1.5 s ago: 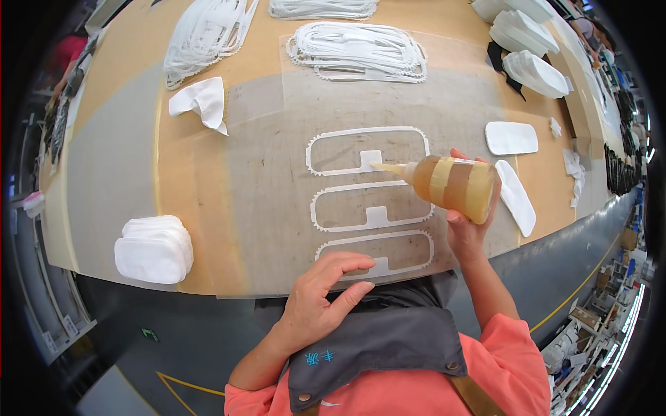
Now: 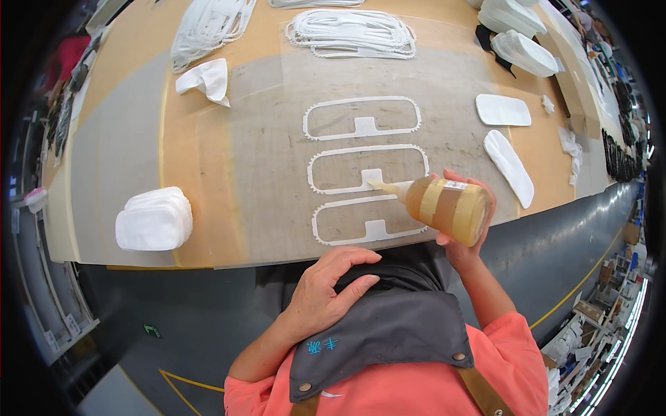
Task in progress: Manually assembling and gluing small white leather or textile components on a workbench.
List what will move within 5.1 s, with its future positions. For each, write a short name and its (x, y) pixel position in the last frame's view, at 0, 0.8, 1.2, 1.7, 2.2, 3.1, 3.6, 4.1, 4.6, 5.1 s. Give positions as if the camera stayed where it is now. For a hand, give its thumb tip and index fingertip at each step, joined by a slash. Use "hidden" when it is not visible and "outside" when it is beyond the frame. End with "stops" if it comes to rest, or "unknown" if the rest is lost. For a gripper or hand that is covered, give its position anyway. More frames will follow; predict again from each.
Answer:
amber glue squeeze bottle: (445, 207) (465, 252) (446, 266) (453, 241) (440, 255) (407, 257) (397, 257) (391, 260) (387, 256) (407, 248)
left hand: (372, 280)/(374, 259) (351, 269)/(350, 247) (355, 279)/(358, 264) (358, 284)/(361, 275) (351, 288)/(352, 280) (345, 285)/(346, 277) stops
right hand: (429, 246)/(472, 178) (462, 292)/(491, 217) (422, 304)/(473, 240) (474, 262)/(469, 210) (446, 296)/(467, 214) (404, 306)/(435, 219) (389, 307)/(425, 223) (377, 308)/(414, 234) (368, 300)/(409, 235) (384, 291)/(435, 224)

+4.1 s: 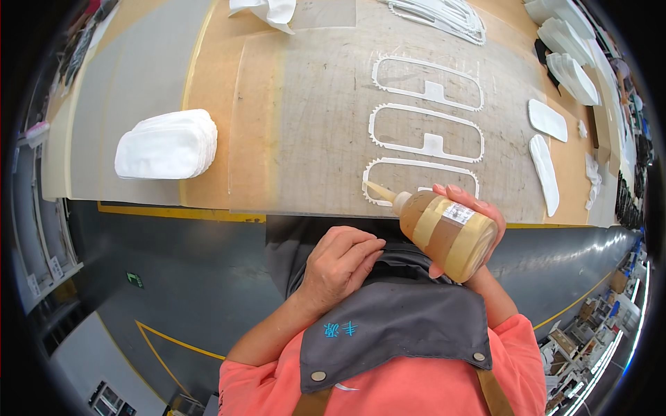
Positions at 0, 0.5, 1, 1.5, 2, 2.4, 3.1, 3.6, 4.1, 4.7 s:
amber glue squeeze bottle: (445, 231) (443, 226) (463, 222) (486, 227) (509, 231) (526, 228) (526, 246) (521, 252) (505, 248) (482, 239)
right hand: (416, 283)/(477, 208) (408, 273)/(477, 207) (427, 265)/(496, 202) (450, 267)/(518, 215) (475, 268)/(538, 222) (517, 259)/(549, 215) (525, 272)/(546, 231) (526, 277)/(541, 237) (512, 275)/(524, 227) (488, 272)/(504, 213)

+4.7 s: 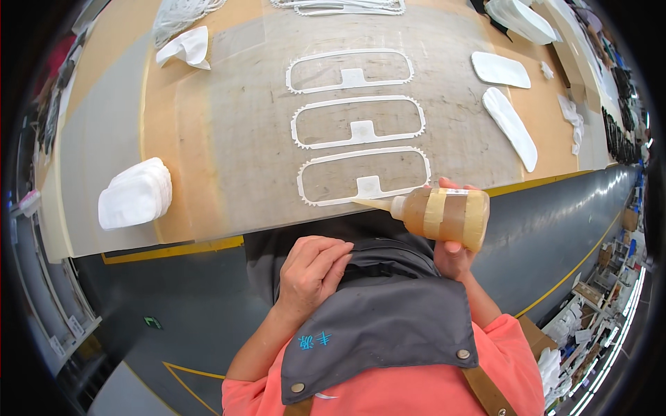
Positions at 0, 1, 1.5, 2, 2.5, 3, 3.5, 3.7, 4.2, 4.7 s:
amber glue squeeze bottle: (443, 215) (444, 154) (414, 150) (397, 145) (387, 140) (382, 134) (410, 133) (425, 136) (459, 139) (486, 136)
left hand: (346, 257)/(347, 246) (340, 244)/(342, 232) (335, 245)/(335, 232) (332, 243)/(331, 230) (330, 244)/(329, 230) (330, 243)/(329, 229) (331, 244)/(331, 229) (331, 244)/(332, 230) (334, 241)/(335, 227) (337, 243)/(341, 233)
right hand: (452, 251)/(467, 181) (452, 184)/(469, 126) (422, 181)/(442, 115) (401, 184)/(429, 104) (377, 201)/(419, 99) (360, 197)/(414, 96) (387, 191)/(447, 100) (400, 188)/(461, 105) (438, 181)/(494, 117) (483, 163)/(517, 119)

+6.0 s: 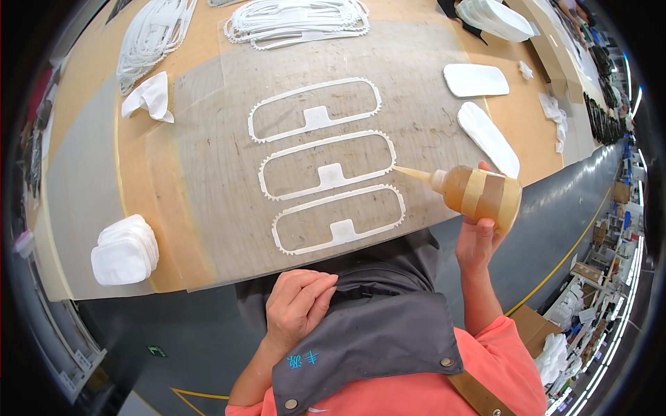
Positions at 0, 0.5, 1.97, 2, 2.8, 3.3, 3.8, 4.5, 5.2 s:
amber glue squeeze bottle: (480, 196) (467, 199) (442, 121) (436, 122) (382, 123) (356, 120) (338, 116) (334, 107) (387, 101)
left hand: (330, 286)/(331, 276) (331, 287)/(333, 278) (318, 280)/(317, 271) (318, 279)/(317, 270) (314, 277)/(311, 265) (308, 276)/(306, 265) (305, 274)/(300, 263) unknown
right hand: (489, 222)/(505, 173) (477, 226)/(491, 173) (470, 134)/(452, 93) (463, 135)/(448, 93) (398, 138)/(403, 88) (365, 141)/(377, 81) (333, 153)/(372, 72) (320, 157)/(371, 62) (375, 135)/(428, 66)

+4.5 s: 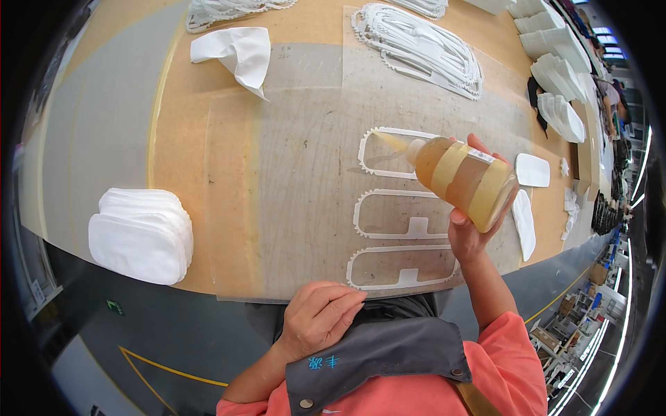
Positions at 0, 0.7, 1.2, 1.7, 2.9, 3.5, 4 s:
amber glue squeeze bottle: (463, 180) (494, 188) (512, 196) (523, 200) (518, 227) (503, 223) (488, 217)
right hand: (445, 224)/(499, 152) (485, 220)/(526, 168) (507, 222)/(540, 183) (525, 219)/(543, 191) (526, 249)/(537, 216) (513, 247)/(522, 207) (497, 241)/(508, 196)

